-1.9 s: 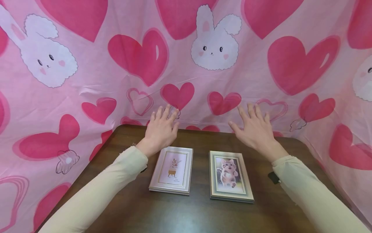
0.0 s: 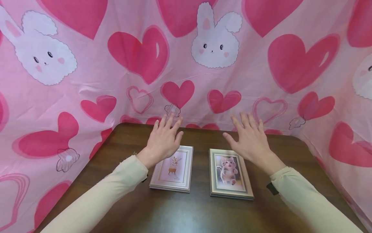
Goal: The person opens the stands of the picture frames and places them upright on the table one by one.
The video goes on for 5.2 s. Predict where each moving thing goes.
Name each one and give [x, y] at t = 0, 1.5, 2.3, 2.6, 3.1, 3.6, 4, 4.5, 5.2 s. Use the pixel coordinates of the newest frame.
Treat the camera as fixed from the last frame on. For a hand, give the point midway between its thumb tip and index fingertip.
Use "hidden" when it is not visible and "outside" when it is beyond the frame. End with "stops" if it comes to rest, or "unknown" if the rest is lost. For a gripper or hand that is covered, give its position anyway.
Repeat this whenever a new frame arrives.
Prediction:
right hand: [229, 126] [228, 136] [228, 141] [229, 143] unknown

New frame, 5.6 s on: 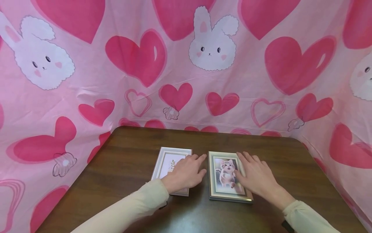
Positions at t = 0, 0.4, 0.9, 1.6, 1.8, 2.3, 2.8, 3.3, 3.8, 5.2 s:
left hand: [206, 164] [210, 167] [213, 169] [215, 174] stops
right hand: [237, 164] [239, 167] [241, 171] [244, 176] stops

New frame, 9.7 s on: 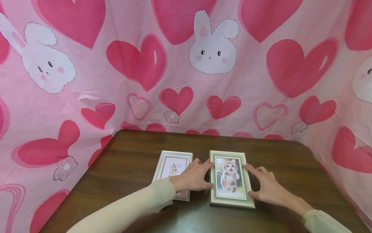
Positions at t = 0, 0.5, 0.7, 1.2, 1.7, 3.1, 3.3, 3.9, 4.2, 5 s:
left hand: [216, 178] [216, 177] [215, 177] [216, 177] [216, 177] [216, 177] [215, 176] [215, 174] [215, 174] [214, 168]

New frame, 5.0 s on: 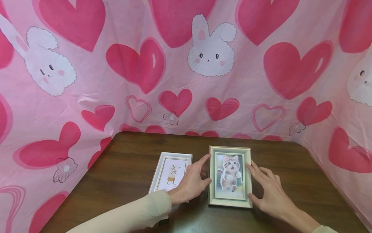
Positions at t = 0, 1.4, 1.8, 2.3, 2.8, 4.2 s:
right hand: [248, 182] [252, 174] stops

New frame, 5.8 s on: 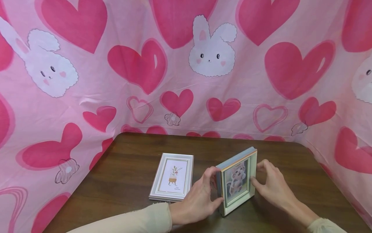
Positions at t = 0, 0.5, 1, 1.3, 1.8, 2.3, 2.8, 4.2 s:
left hand: [223, 186] [221, 183] [228, 177] [232, 184] [233, 185] [236, 184] [237, 179] [235, 171]

